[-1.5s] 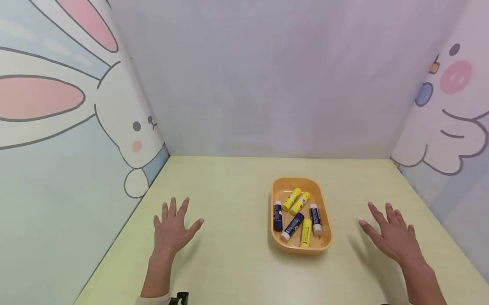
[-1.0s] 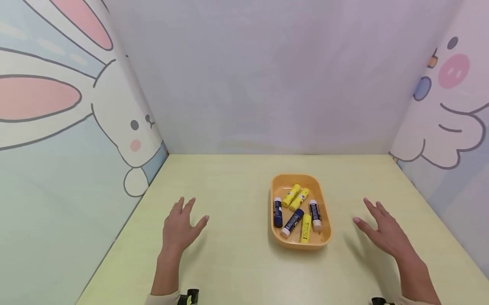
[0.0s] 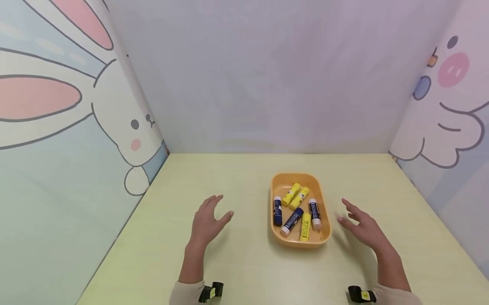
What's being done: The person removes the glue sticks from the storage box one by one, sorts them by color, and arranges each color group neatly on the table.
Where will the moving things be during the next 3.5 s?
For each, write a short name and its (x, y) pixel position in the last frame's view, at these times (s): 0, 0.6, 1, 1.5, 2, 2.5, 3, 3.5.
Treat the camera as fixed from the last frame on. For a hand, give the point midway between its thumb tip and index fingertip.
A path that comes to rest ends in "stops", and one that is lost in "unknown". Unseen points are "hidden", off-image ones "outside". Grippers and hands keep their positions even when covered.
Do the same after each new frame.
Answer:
left hand: (226, 207) (242, 205) (255, 203) (265, 198) (278, 199) (288, 194) (294, 188) (299, 187)
right hand: (344, 211) (330, 205) (325, 201) stops

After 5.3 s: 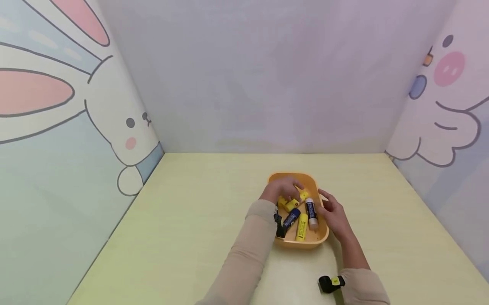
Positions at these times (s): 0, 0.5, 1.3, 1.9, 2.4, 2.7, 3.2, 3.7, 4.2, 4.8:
yellow glue stick: (298, 200) (297, 202) (299, 203) (302, 198) (306, 196) (306, 193) (295, 188) (283, 188) (275, 187) (256, 187)
left hand: (305, 197) (303, 199) (305, 201) (307, 195) (312, 193) (311, 191) (299, 185) (285, 183) (277, 181) (255, 182)

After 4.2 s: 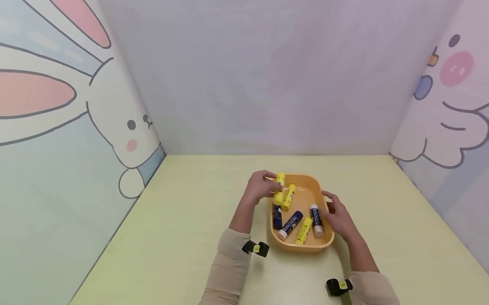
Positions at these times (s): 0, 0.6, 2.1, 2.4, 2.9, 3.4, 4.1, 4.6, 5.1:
yellow glue stick: (280, 189) (256, 189) (253, 187) (254, 187) (253, 188) (255, 188) (264, 187) stops
left hand: (281, 183) (259, 185) (254, 185) (254, 186) (254, 186) (254, 187) (254, 180) (261, 177) (268, 176)

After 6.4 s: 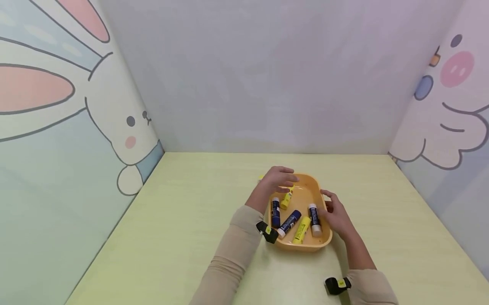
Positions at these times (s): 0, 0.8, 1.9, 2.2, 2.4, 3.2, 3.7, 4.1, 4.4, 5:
navy blue glue stick: (315, 219) (315, 219) (313, 211) (314, 210) (314, 208) (314, 203) (310, 202) (311, 201) (309, 202) (296, 200)
left hand: (299, 177) (310, 191) (315, 197) (317, 199) (317, 200) (320, 200) (318, 198) (320, 197) (318, 196) (301, 190)

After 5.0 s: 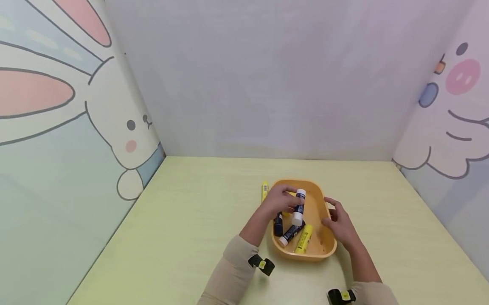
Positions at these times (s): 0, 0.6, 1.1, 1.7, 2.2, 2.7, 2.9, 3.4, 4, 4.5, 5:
navy blue glue stick: (299, 208) (282, 209) (269, 213) (264, 222) (263, 227) stops
left hand: (304, 198) (284, 200) (270, 205) (265, 215) (265, 220) (264, 221) (263, 221) (263, 220) (263, 220) (260, 211) (261, 203)

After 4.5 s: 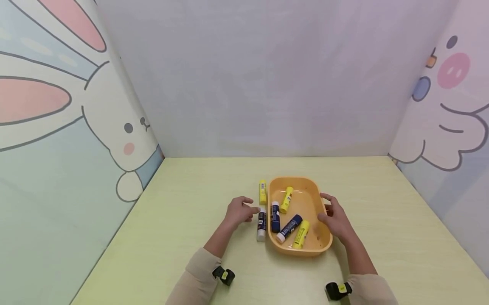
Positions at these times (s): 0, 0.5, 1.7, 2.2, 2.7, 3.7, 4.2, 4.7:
left hand: (257, 209) (257, 201) (273, 191) (283, 187) (293, 186) (298, 186) (297, 190) (299, 197)

